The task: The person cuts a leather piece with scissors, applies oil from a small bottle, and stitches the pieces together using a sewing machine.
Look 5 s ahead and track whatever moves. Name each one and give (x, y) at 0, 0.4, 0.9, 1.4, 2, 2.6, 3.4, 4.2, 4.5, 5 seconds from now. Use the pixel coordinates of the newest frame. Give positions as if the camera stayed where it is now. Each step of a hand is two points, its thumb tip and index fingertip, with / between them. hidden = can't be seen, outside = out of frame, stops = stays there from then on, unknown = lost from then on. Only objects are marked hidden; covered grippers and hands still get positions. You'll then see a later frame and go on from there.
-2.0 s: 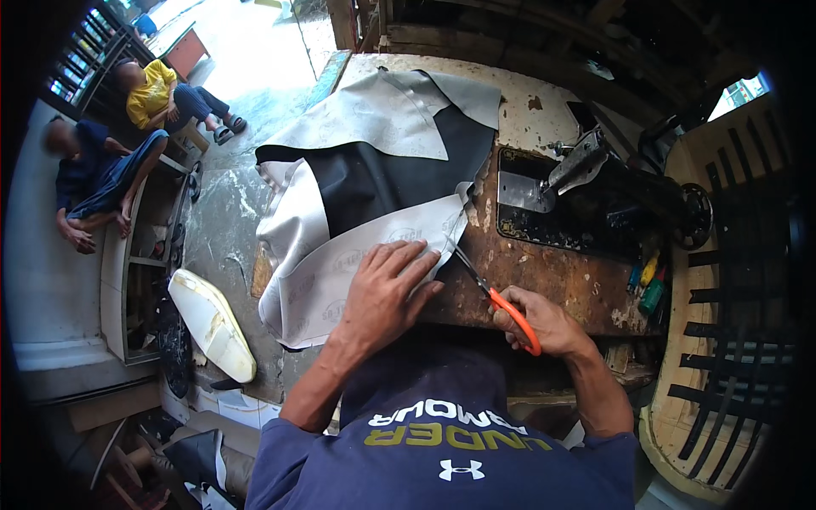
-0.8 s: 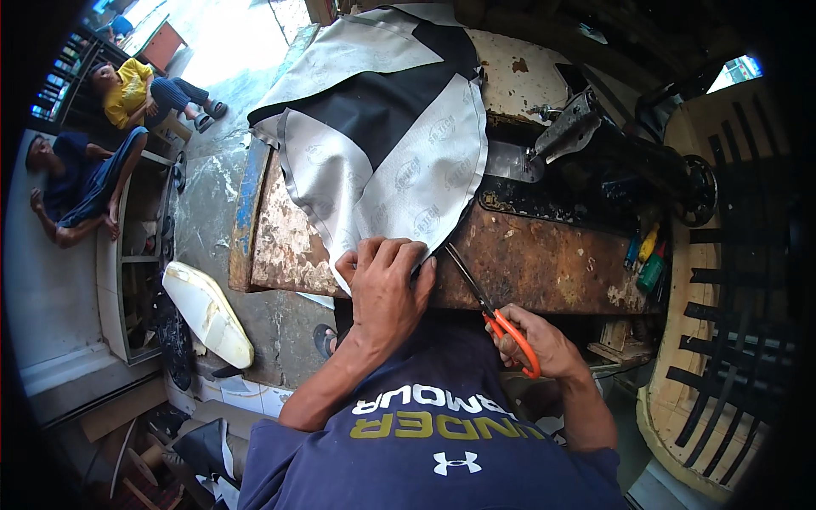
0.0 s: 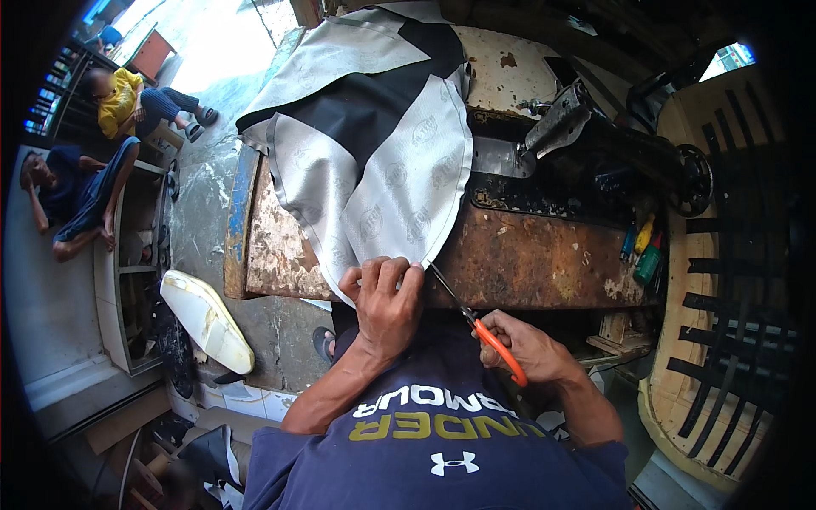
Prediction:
black and grey leather seat cover: (367, 143) (364, 144) (367, 146) (367, 147) (378, 153) (390, 145) (391, 150) (409, 146) (413, 143) (440, 146)
orange-handled scissors: (482, 329) (475, 316) (479, 315) (466, 337) (518, 315) (505, 360) (481, 355) (524, 335) (533, 330) (501, 363)
left hand: (412, 278)/(414, 273) (419, 294)/(427, 281) (405, 300)/(398, 282) (404, 298)/(409, 283) (406, 299)/(405, 277) (438, 305)/(436, 293) (436, 319)/(450, 308) (442, 277)/(460, 262) (456, 270)/(467, 258) (483, 280)/(502, 267)
right hand: (473, 357)/(476, 337) (464, 340)/(473, 327) (472, 339)/(475, 328) (456, 367)/(461, 344) (511, 335)/(510, 329) (500, 387)/(499, 369) (476, 380)/(478, 363) (526, 349)/(516, 352) (535, 348)/(523, 348) (501, 380)/(488, 375)

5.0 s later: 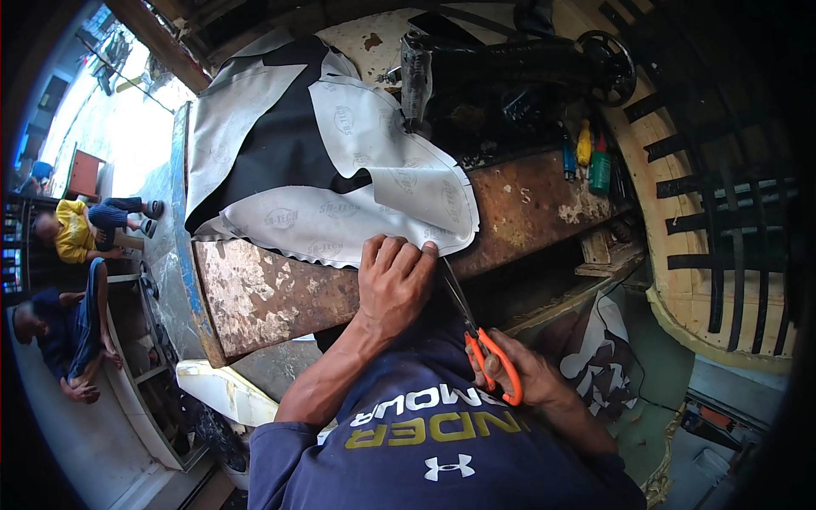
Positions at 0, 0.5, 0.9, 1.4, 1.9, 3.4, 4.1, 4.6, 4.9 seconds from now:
black and grey leather seat cover: (325, 159) (325, 164) (328, 162) (335, 159) (334, 158) (336, 157) (351, 168) stops
orange-handled scissors: (478, 337) (473, 325) (490, 318) (501, 317) (503, 314) (509, 306) (494, 332) (486, 312) (489, 311)
left hand: (425, 264)/(434, 244) (430, 278)/(434, 258) (394, 278)/(397, 260) (387, 275)/(397, 254) (379, 270)/(384, 259) (401, 253)/(400, 240) (447, 268)/(455, 247) (441, 283)/(456, 261) (408, 280)/(420, 257)
right hand: (482, 354)/(471, 352) (470, 345)/(468, 343) (496, 345)/(487, 336) (510, 343)/(499, 337) (510, 331)/(499, 335) (518, 331)/(505, 325) (488, 357)/(485, 344) (480, 344)/(480, 329) (487, 339)/(482, 326)

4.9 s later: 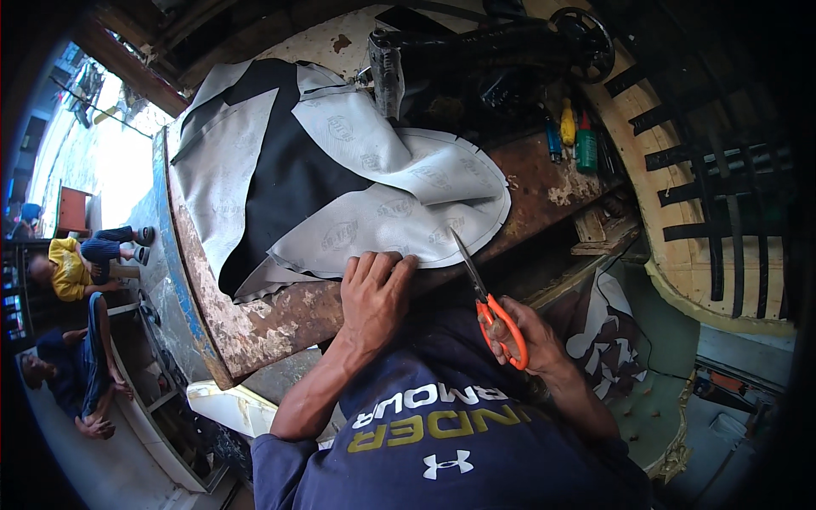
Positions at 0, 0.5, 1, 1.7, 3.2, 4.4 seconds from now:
black and grey leather seat cover: (329, 176) (323, 181) (321, 181) (322, 181) (323, 192) (323, 202)
orange-handled scissors: (488, 303) (461, 318) (461, 316) (465, 316) (457, 326) (440, 343)
left hand: (403, 281)/(413, 257) (420, 285)/(427, 267) (398, 292)/(406, 267) (398, 286)/(397, 265) (405, 296)/(407, 275) (389, 312)/(394, 291)
right hand: (488, 332)/(482, 318) (457, 350)/(457, 333) (458, 341)/(457, 330) (471, 338)/(463, 333) (460, 343)/(457, 340) (444, 360)/(440, 358)

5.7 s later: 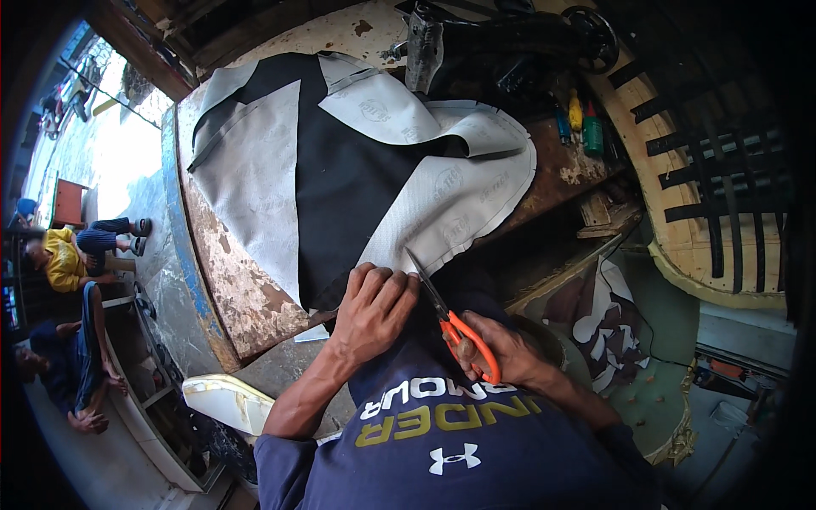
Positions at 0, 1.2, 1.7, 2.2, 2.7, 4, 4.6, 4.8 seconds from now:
black and grey leather seat cover: (351, 176) (357, 166) (294, 173) (303, 182) (297, 218) (297, 244) (341, 280) (382, 256)
orange-handled scissors: (454, 323) (461, 325) (619, 226) (616, 202) stops
left hand: (406, 302)/(413, 278) (381, 289)/(390, 269) (194, 258)/(198, 246) (312, 271)/(298, 258) (275, 264)/(250, 244) (226, 253)/(197, 254) (245, 227)/(248, 233) (323, 186)/(311, 193)
right hand: (451, 348)/(444, 341) (474, 356)/(467, 333) (619, 217)/(630, 232) (389, 147)/(412, 97) (420, 227)/(431, 220) (303, 257)/(283, 224) (439, 289)/(456, 274) (357, 246)/(361, 211)

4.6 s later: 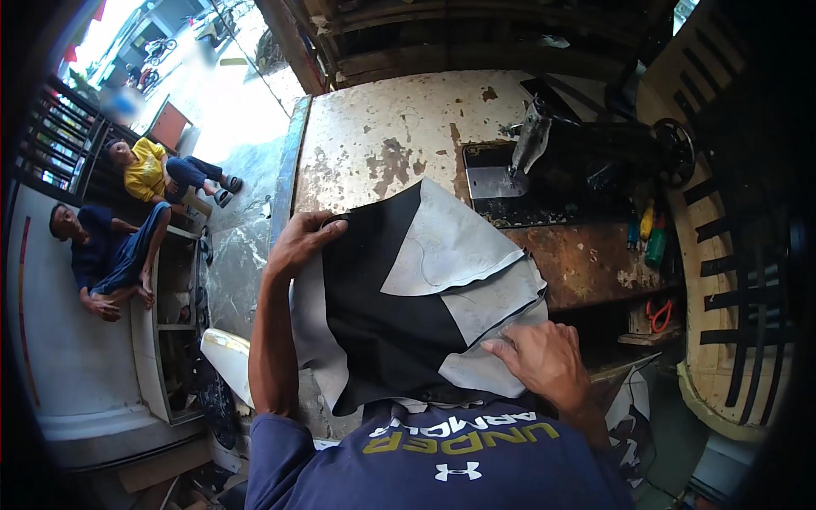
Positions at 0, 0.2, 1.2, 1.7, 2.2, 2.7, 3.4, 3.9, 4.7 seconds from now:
black and grey leather seat cover: (408, 300) (449, 295) (524, 271) (551, 272) (521, 269) (535, 267) (547, 266) stops
left hand: (346, 223)/(345, 230) (426, 219)/(412, 221) (471, 227)/(474, 215) (511, 332)/(534, 318) (454, 244)/(432, 243) (491, 245)/(509, 214) (501, 237)/(517, 207) (500, 250)/(514, 217) (499, 233)/(514, 205)
right hand: (485, 339)/(503, 334) (435, 276)/(448, 251) (506, 243)/(524, 209) (526, 249)/(541, 196) (517, 259)/(532, 204) (519, 257)/(535, 200) (514, 185)/(522, 184) (528, 191)/(530, 191) (525, 222)/(528, 216)

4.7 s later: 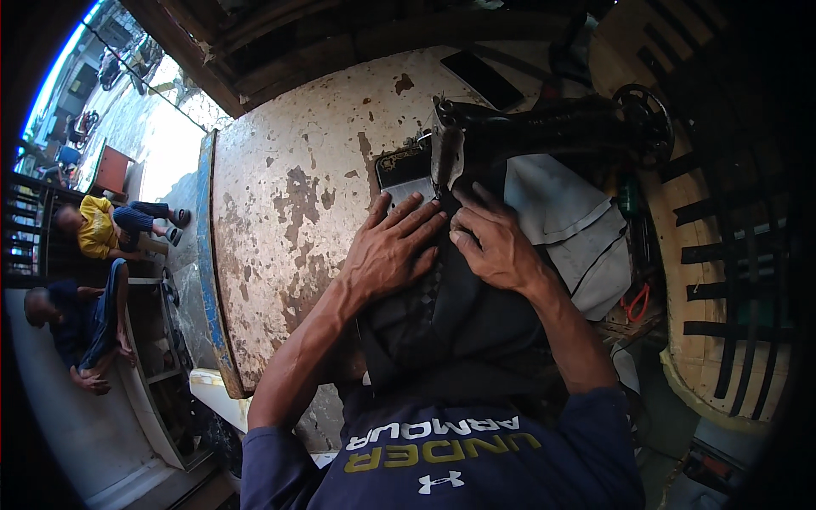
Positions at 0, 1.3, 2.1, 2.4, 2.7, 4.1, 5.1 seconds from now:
black and grey leather seat cover: (485, 280) hidden (483, 269) (482, 265) (490, 273) (497, 267) (487, 272)
green oil bottle with red nozzle: (629, 196) (629, 196) (630, 189) (638, 225) (485, 225) (649, 204) (640, 220)
right hand: (456, 233)/(459, 225) (665, 126)/(665, 129) (618, 185)/(634, 196) (615, 232)/(631, 223) (471, 236)/(497, 209) (642, 205)/(654, 200) (495, 244)/(499, 224)

